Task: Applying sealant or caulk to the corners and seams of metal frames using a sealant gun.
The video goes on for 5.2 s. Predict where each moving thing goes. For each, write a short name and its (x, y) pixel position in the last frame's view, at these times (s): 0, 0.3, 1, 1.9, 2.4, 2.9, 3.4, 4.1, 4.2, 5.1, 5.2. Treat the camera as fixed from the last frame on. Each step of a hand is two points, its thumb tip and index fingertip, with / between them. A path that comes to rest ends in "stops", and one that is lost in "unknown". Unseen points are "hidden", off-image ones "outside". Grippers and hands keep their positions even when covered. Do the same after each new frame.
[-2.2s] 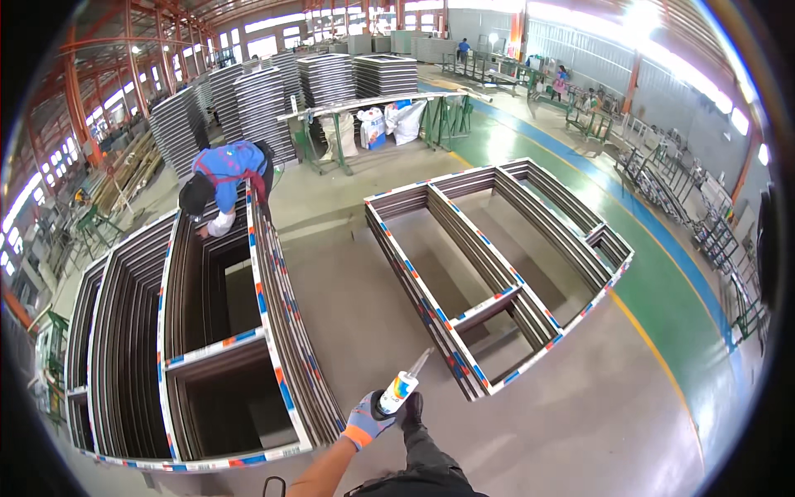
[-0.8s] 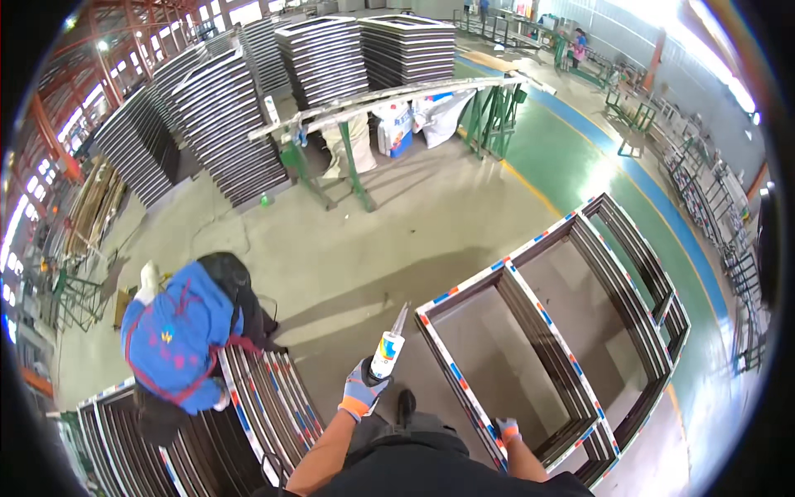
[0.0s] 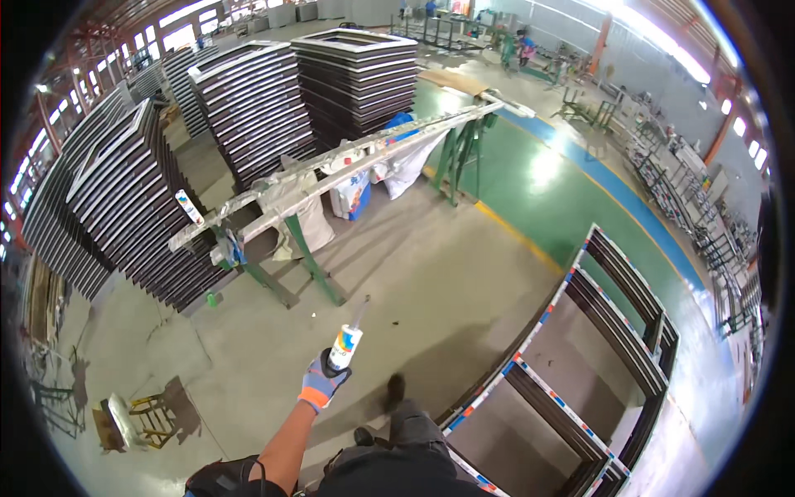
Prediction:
white sealant cartridge with colorful label: (343, 349) (365, 287) (330, 204) (329, 146) (336, 141) (338, 130) (340, 181) (406, 278) (434, 293) (556, 265) (566, 291)
gray sealant nozzle: (360, 312) (376, 252) (343, 178) (312, 142) (318, 139) (310, 126) (292, 181) (364, 317) (405, 342) (596, 309) (603, 338)
blue and white plastic bag: (400, 127) (400, 127) (400, 127) (398, 138) (383, 129) (342, 121) (305, 167) (324, 224) (347, 255) (490, 301) (505, 319)
white sealant cartridge with colorful label: (189, 207) (189, 207) (189, 207) (189, 207) (189, 207) (189, 207) (189, 207) (189, 207) (189, 207) (205, 268) (238, 306)
left hand: (351, 373)/(337, 354) (374, 305)/(358, 293) (331, 215)/(326, 209) (336, 144)/(326, 149) (344, 139)/(334, 144) (347, 127)/(332, 132) (350, 177)/(336, 182) (387, 275)/(367, 303) (396, 296)/(381, 328) (561, 263)/(559, 281) (570, 288)/(567, 303)
right hand: (473, 474)/(471, 475) (464, 345)/(461, 345) (341, 179)/(340, 183) (411, 131)/(425, 126) (389, 122)/(394, 121) (349, 127)/(344, 129) (352, 183)/(342, 187) (304, 186)/(283, 192) (233, 195)/(217, 190) (191, 269)/(188, 269) (232, 312)/(225, 313)

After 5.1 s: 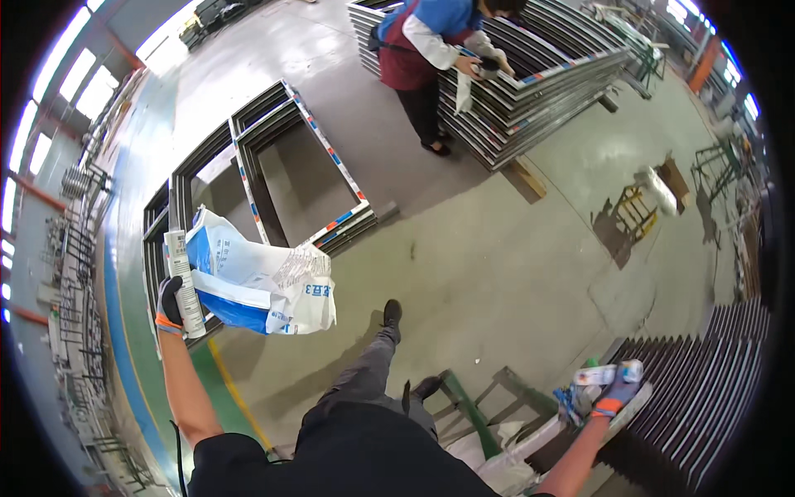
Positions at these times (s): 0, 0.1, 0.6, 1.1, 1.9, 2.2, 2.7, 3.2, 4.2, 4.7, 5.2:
white sealant cartridge with colorful label: (184, 283) (191, 259) (196, 173) (241, 103) (273, 40) (283, 31) (294, 5) outside outside outside outside
gray sealant nozzle: (174, 214) (184, 195) (189, 126) (222, 73) (283, 28) (295, 22) outside outside outside outside outside
blue and white plastic bag: (258, 281) (255, 264) (245, 161) (269, 88) (286, 34) (295, 27) (301, 3) outside outside outside outside
white sealant cartridge with colorful label: (606, 374) (563, 333) (428, 190) (342, 70) (304, 28) (316, 18) outside outside outside outside outside
left hand: (178, 278)/(190, 268) (185, 257)/(196, 250) (194, 168)/(202, 164) (242, 99)/(243, 99) (275, 39)/(277, 40) (283, 31)/(283, 32) (293, 6)/(293, 5) outside outside outside outside
right hand: (623, 367)/(626, 367) (568, 323)/(576, 321) (412, 185)/(420, 175) (332, 71)/(332, 63) (306, 28)/(300, 28) (319, 17)/(314, 18) outside outside outside outside outside

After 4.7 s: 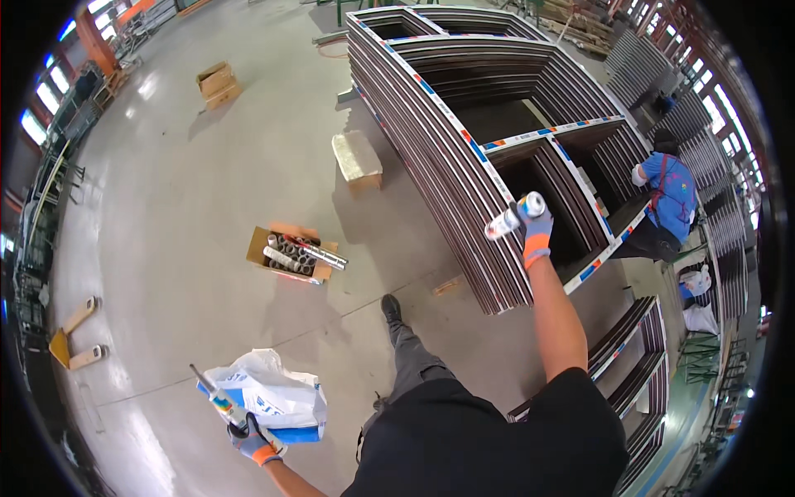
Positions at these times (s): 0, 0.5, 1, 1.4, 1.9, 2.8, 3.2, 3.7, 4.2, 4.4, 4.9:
white sealant cartridge with colorful label: (238, 420) (208, 380) (211, 341) (219, 341) (260, 275) (274, 261) (275, 262) (279, 256) stops
gray sealant nozzle: (202, 379) (167, 337) (173, 292) (184, 291) (248, 234) (276, 214) (276, 212) (278, 203) (289, 197) stops
blue and white plastic bag: (271, 395) (250, 340) (253, 304) (264, 303) (283, 271) (274, 254) (278, 254) (284, 253) stops
white sealant cartridge with colorful label: (514, 216) (493, 130) stops
left hand: (247, 414)/(234, 417) (214, 371)/(203, 383) (215, 331)/(203, 339) (225, 333)/(212, 337) (281, 286)/(253, 283) (287, 276)/(262, 266) (287, 276)/(261, 264) (294, 270)/(269, 257) stops
right hand: (516, 207)/(529, 198) (489, 130)/(503, 128) (490, 136)/(504, 131) (493, 160)/(510, 150) (287, 233)/(287, 227) (272, 219)/(266, 220) (274, 226)/(269, 228) (278, 207)/(268, 214) (284, 198)/(272, 206) (284, 205)/(275, 209) (285, 204)/(279, 212)

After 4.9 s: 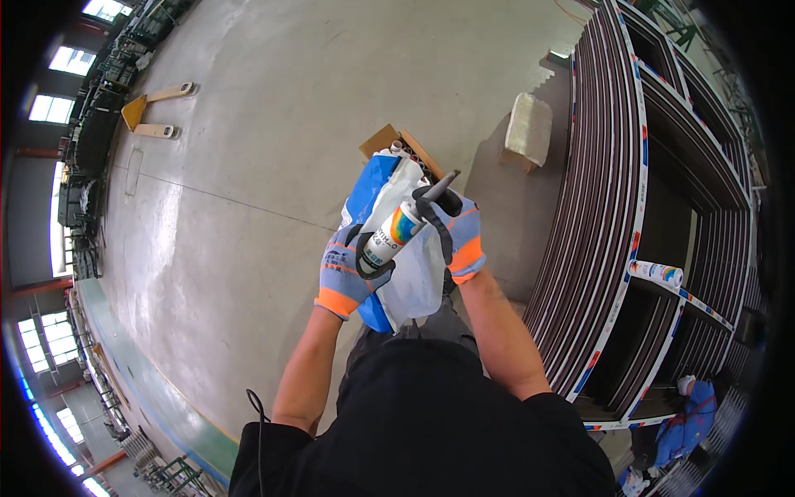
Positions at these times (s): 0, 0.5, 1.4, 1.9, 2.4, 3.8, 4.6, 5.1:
white sealant cartridge with colorful label: (388, 239) (381, 237) (432, 225) (377, 226) (386, 219) (376, 219) (344, 251) (289, 244)
gray sealant nozzle: (437, 190) (457, 190) (471, 230) (399, 232) hidden (408, 229) (393, 233) (295, 227)
blue and white plastic bag: (395, 244) (402, 248) (388, 239) (384, 239) (396, 232) (392, 231) (356, 266) (292, 266)
left hand: (389, 266)/(375, 235) (387, 271)/(374, 242) (355, 248)/(361, 233) (349, 242)/(353, 225) (347, 256)/(365, 223) (329, 218)/(336, 210) (298, 264)/(294, 255) (269, 284)/(263, 277)
right hand: (427, 200)/(416, 196) (449, 206)/(434, 194) (452, 244)/(446, 227) (397, 249)/(402, 230) (391, 262)/(398, 258) (416, 250)/(423, 242) (396, 247)/(405, 238) (297, 238)/(302, 230)

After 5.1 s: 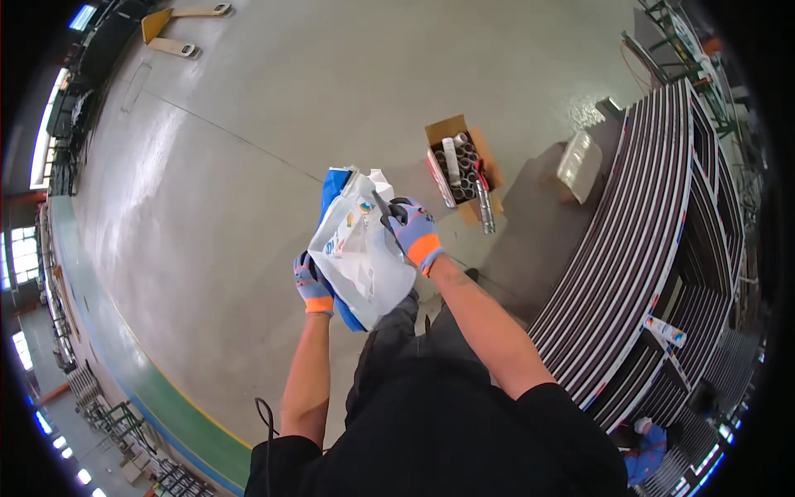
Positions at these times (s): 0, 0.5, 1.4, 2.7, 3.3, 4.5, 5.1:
gray sealant nozzle: (381, 204) (342, 193) (442, 164) hidden hidden (503, 180) (484, 192)
blue and white plastic bag: (360, 248) (339, 223) (356, 189) (351, 193) (353, 190) (350, 194) (350, 196)
white sealant cartridge with black lettering and nozzle: (451, 160) (451, 160) (453, 155) (454, 150) (450, 148) (481, 166) (468, 176)
left hand: (318, 263)/(310, 251) (311, 235)/(299, 217) (327, 196)/(315, 192) (316, 198)/(304, 192) (320, 197)/(308, 190) (317, 205)/(306, 195) (314, 204)/(303, 195)
right hand: (383, 219)/(387, 210) (348, 202)/(350, 195) (447, 170)/(453, 166) (449, 157)/(456, 156) (445, 162)/(451, 158) (497, 180)/(497, 182) (478, 193)/(478, 196)

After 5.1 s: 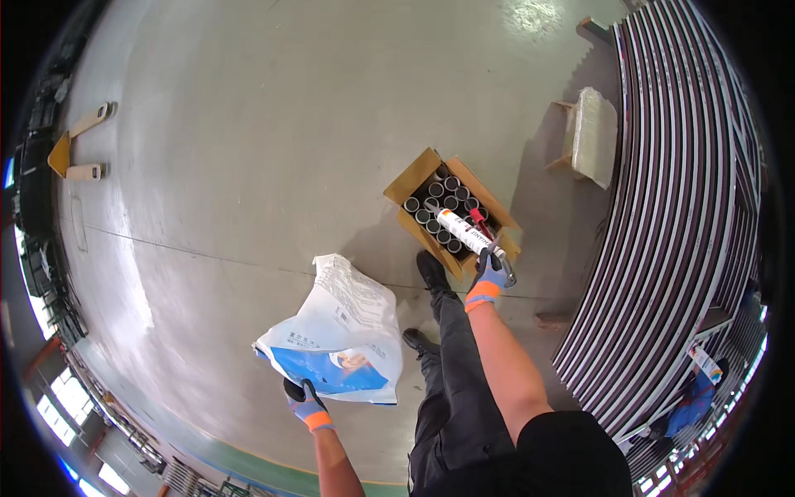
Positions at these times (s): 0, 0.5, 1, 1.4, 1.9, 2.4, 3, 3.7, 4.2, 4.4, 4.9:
gray sealant nozzle: (492, 247) (479, 270) (526, 312) (562, 369) (591, 424) (669, 420) (676, 436) (666, 435) (657, 441) (658, 437) (659, 433)
blue and white plastic bag: (335, 338) (334, 335) (333, 335) (359, 372) (359, 372) (359, 372) (359, 372) hidden hidden hidden hidden
white sealant cartridge with colorful label: (706, 364) (706, 364) (706, 364) (706, 364) (706, 364) (710, 360) (668, 447) (658, 450) stops
left hand: (305, 382)/(288, 374) (303, 381)/(285, 372) (310, 376)/(291, 372) (379, 396)/(363, 385) (587, 380)/(596, 364) (698, 359)/(712, 337) (652, 452)/(663, 434) (643, 446)/(657, 433) stops
right hand: (485, 254)/(485, 254) (475, 276)/(474, 274) (522, 323)/(522, 319) (555, 392)/(559, 389) (585, 427)/(588, 423) (666, 421)/(669, 418) (672, 441)/(676, 433) (664, 451)/(671, 438) (656, 458)/(657, 448) (655, 449)/(656, 443) (656, 447)/(661, 435)

